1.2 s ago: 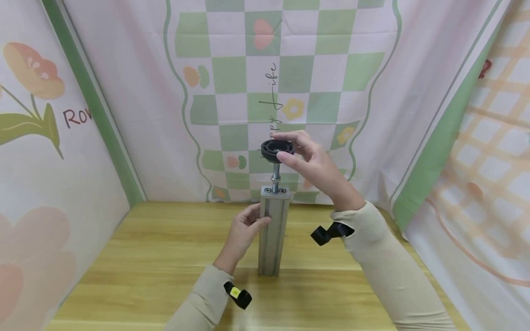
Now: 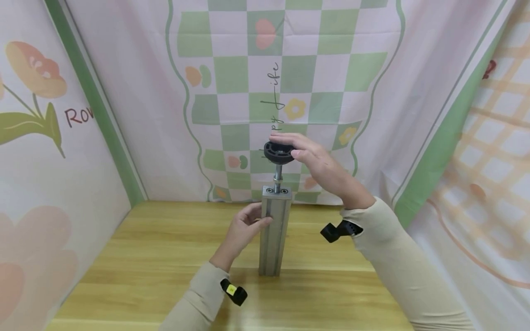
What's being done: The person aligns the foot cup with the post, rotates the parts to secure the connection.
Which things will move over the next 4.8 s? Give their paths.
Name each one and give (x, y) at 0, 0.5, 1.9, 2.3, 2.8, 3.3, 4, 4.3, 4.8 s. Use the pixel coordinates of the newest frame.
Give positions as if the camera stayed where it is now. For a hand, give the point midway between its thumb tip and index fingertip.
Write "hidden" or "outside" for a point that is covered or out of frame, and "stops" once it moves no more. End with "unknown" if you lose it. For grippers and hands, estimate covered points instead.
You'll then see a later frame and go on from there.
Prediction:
right hand: (293, 144) (290, 146) (292, 147) (288, 147) (286, 143) (291, 144) (287, 147) (282, 150) (295, 137)

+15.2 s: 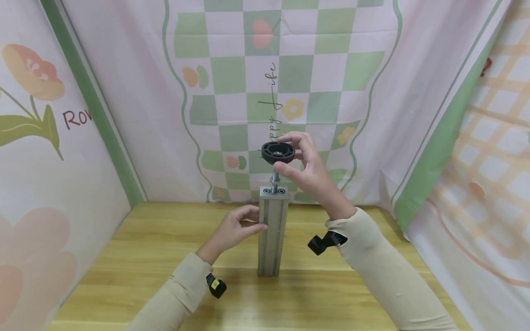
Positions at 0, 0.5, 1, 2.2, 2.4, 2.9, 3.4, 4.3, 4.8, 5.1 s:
right hand: (288, 148) (293, 142) (291, 146) (297, 136) (294, 139) (293, 144) (287, 148) (290, 144) (290, 149) (285, 149)

